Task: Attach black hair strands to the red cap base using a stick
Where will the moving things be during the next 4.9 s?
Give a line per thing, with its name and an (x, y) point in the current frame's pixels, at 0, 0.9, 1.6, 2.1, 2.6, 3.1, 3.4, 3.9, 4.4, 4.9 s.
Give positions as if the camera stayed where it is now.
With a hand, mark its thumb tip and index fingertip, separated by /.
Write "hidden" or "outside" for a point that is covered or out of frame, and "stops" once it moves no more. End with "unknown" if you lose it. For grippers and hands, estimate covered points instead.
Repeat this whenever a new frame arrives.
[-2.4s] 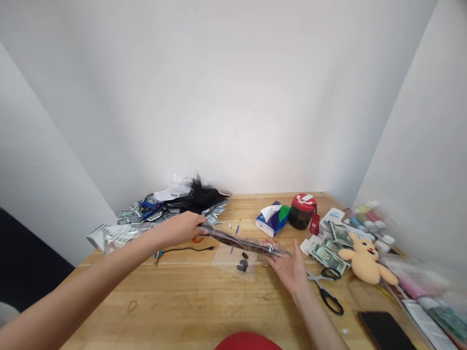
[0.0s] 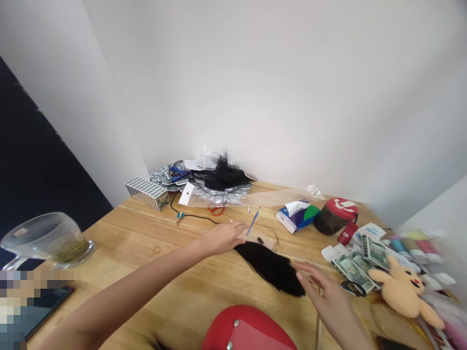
black hair bundle: (267, 264) (270, 266) (253, 250) (224, 255) (228, 253) (236, 266) (239, 274) (241, 273) (247, 265) (245, 269)
yellow rubber band: hidden (245, 240) (251, 235) (224, 238) (232, 244) (240, 250) (244, 252) (251, 257) (263, 246) (267, 249)
left hand: (245, 239)/(250, 228) (245, 244)/(246, 237) (249, 245)/(261, 221) (232, 211)/(225, 238) (243, 218)/(243, 243) (251, 224)/(262, 241) (246, 222)/(263, 246) (246, 222)/(261, 238) (267, 253)/(267, 263) (271, 253)/(257, 269)
right hand: (298, 272)/(292, 266) (240, 244)/(240, 234) (239, 242)/(245, 254) (230, 261)/(229, 248) (246, 250)/(232, 247) (248, 255)/(241, 262) (248, 259)/(246, 271) (262, 255)/(256, 264) (268, 248)/(266, 253) (275, 240)/(278, 246)

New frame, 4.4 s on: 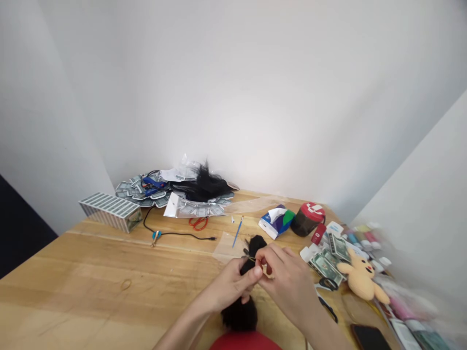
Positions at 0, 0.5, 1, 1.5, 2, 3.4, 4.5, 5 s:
black hair bundle: (244, 287) (241, 292) (241, 285) (241, 289) (245, 293) (255, 304) (238, 283) (230, 283)
yellow rubber band: (255, 261) (259, 263) (260, 271) (262, 281) (266, 274) (270, 289) (251, 269) (250, 266)
left hand: (263, 269)/(260, 278) (266, 268)/(251, 288) (262, 281)/(257, 277) (265, 289)/(255, 289) (279, 301)/(261, 304) (286, 316)/(276, 318) (254, 275)/(251, 272) (243, 277)/(246, 271)
right hand: (260, 262)/(259, 267) (265, 252)/(269, 258) (273, 271)/(264, 271) (271, 273)/(267, 281) (272, 247)/(275, 253) (281, 281)/(274, 287) (285, 268)/(282, 268) (259, 266)/(253, 272)

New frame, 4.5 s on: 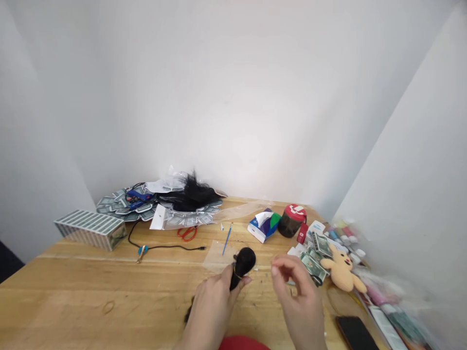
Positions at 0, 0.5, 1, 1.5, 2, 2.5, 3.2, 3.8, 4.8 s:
black hair bundle: (226, 288) (219, 289) (225, 296) (215, 289) (218, 294) (219, 297) (218, 303) (217, 302) (225, 299)
yellow rubber band: (238, 273) (235, 269) (236, 266) (237, 263) (242, 268) (244, 280) (249, 267) (242, 276) (248, 280)
left hand: (240, 278)/(238, 276) (231, 282)/(234, 276) (251, 277)/(241, 292) (230, 274)/(229, 286) (235, 268)/(228, 293) (239, 268)/(229, 297) (241, 269)/(226, 294) (240, 269)/(224, 293) (244, 280)/(227, 304)
right hand: (266, 266)/(263, 267) (243, 267)/(238, 274) (248, 243)/(247, 244) (235, 256)/(233, 255) (240, 255)/(240, 264) (243, 276)/(245, 279) (253, 260)/(253, 268) (246, 274)/(243, 274) (250, 281)/(250, 288)

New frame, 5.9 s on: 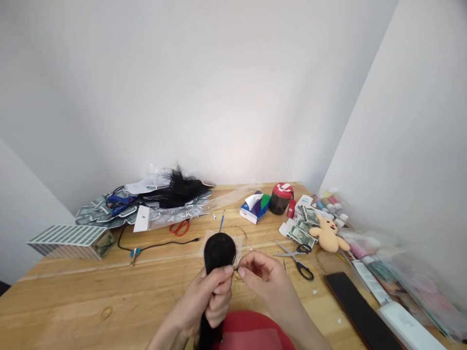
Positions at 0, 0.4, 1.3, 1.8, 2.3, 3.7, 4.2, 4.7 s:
black hair bundle: (215, 287) (213, 288) (214, 275) (208, 279) (212, 282) (213, 284) (212, 280) (215, 285)
left hand: (230, 266)/(215, 291) (233, 264)/(217, 288) (230, 260)/(217, 287) (224, 257)/(210, 285) (229, 264)/(213, 290) (232, 265)/(216, 290) (231, 262)/(216, 290) (233, 269)/(214, 295)
right hand: (236, 267)/(239, 272) (242, 265)/(249, 275) (234, 264)/(234, 268) (243, 266)/(248, 272) (247, 271)/(240, 268) (233, 272)/(235, 272) (244, 265)/(243, 267) (244, 271)/(235, 269)

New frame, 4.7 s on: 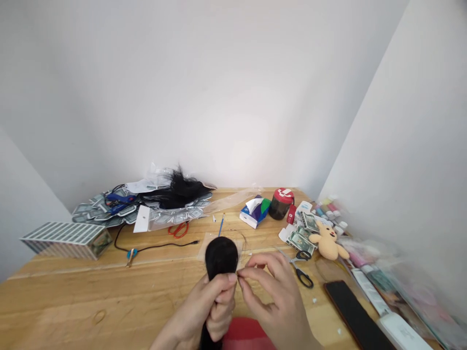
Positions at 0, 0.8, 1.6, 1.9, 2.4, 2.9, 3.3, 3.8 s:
yellow rubber band: (238, 275) (246, 271) (244, 282) (254, 273) (257, 272) (248, 283) (241, 283) (233, 278)
left hand: (237, 273)/(215, 301) (244, 273)/(224, 300) (240, 277)/(218, 303) (242, 279)/(219, 307) (242, 278)/(221, 305) (242, 280)/(220, 310) (235, 282)/(210, 310) (226, 276)/(203, 307)
right hand: (247, 276)/(238, 273) (256, 265)/(253, 271) (245, 278)/(245, 282) (262, 269)/(261, 277) (263, 263)/(263, 275) (267, 259)/(262, 271) (298, 271)/(300, 265) (298, 258)/(298, 250)

